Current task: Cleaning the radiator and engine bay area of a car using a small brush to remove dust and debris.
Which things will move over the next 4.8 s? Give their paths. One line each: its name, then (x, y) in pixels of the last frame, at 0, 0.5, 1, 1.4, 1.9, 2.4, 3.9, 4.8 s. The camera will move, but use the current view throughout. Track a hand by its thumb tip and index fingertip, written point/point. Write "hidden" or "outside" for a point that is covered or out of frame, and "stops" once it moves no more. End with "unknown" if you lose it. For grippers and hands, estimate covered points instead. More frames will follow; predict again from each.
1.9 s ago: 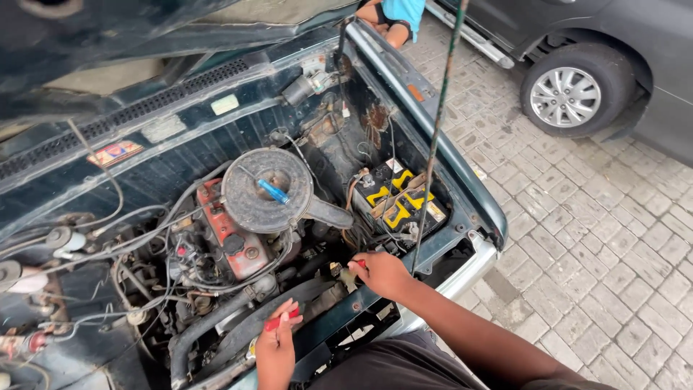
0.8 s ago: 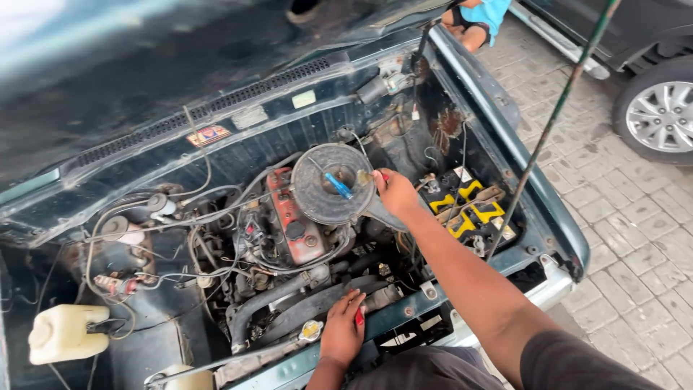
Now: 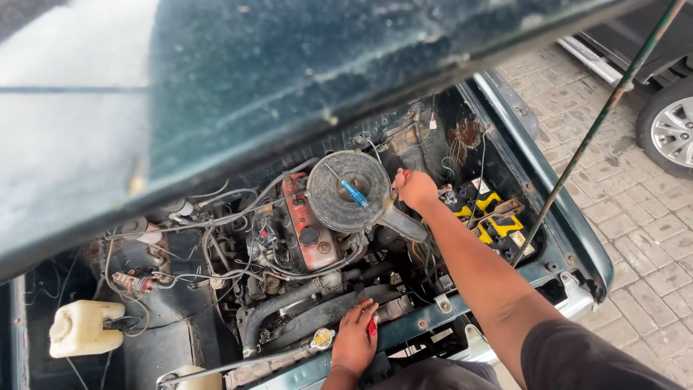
small paintbrush with pale bristles: (402, 180) (398, 207) (413, 216) (400, 225) (405, 235) (409, 296) (428, 293) (457, 286)
right hand: (399, 173)/(395, 194) (420, 192)/(403, 203) (421, 214)/(408, 214) (420, 211)/(402, 222) (415, 228)/(400, 235) (416, 288)/(418, 318) (431, 288)/(430, 311) (454, 286)/(454, 290)

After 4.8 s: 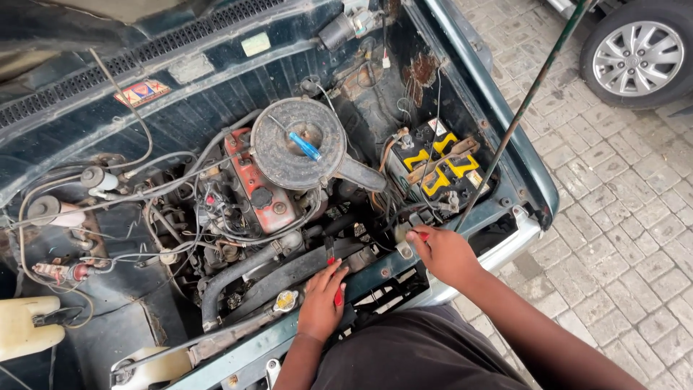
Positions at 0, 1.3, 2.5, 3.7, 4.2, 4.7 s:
small paintbrush with pale bristles: (413, 235) (407, 280) (451, 281) (359, 284) (326, 266) (320, 262)
red-handled wire brush: (337, 286) (338, 288) (337, 287) (300, 320) (295, 326) (277, 323)
left hand: (343, 287)/(346, 268) (344, 285)/(347, 269) (342, 286)/(344, 269) (298, 321)/(302, 302) (293, 326)/(297, 307) (273, 323)/(276, 301)
right hand: (410, 236)/(411, 240) (405, 272)/(407, 288) (453, 282)/(454, 279) (369, 277)/(367, 300) (335, 264)/(322, 266) (322, 245)/(317, 264)

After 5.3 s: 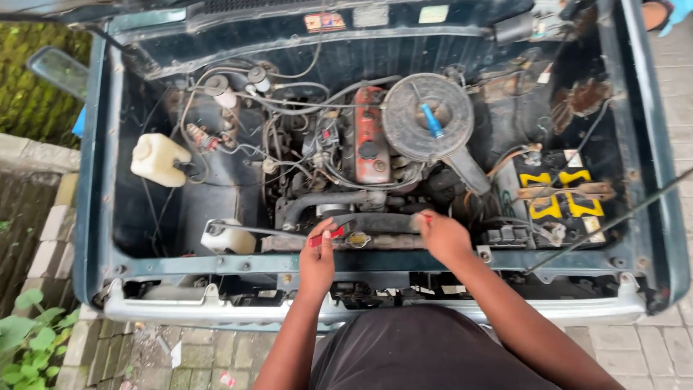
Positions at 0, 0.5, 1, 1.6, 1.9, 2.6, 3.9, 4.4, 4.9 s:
small paintbrush with pale bristles: (423, 221) (440, 249) (443, 248) (452, 224) (486, 128) (487, 130) (418, 225) (445, 243) (649, 216)
red-handled wire brush: (328, 235) (328, 260) (350, 239) (349, 243) (347, 243) (345, 243) (392, 222) (448, 224) outside
left hand: (324, 233)/(330, 221) (309, 259)/(322, 249) (339, 232)/(351, 227) (340, 239)/(348, 231) (338, 239)/(346, 232) (337, 238)/(345, 233) (392, 234)/(391, 210) (436, 281)/(423, 225) (422, 285)/(414, 241)
right hand: (420, 220)/(428, 229) (472, 242)/(450, 246) (470, 237)/(447, 248) (467, 206)/(455, 218) (494, 128)/(488, 124) (498, 119)/(482, 137) (426, 234)/(415, 227) (440, 237)/(433, 237) (688, 239)/(661, 230)

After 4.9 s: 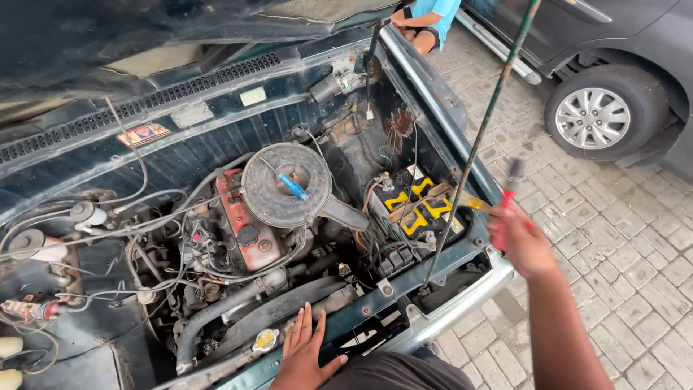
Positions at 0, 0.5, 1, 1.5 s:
small paintbrush with pale bristles: (479, 206) (444, 201) (441, 207) (441, 207)
red-handled wire brush: (506, 204) (432, 212) stops
right hand: (508, 213)/(491, 212) (436, 229)/(434, 205) (493, 246)/(497, 240) (280, 207)/(288, 184)

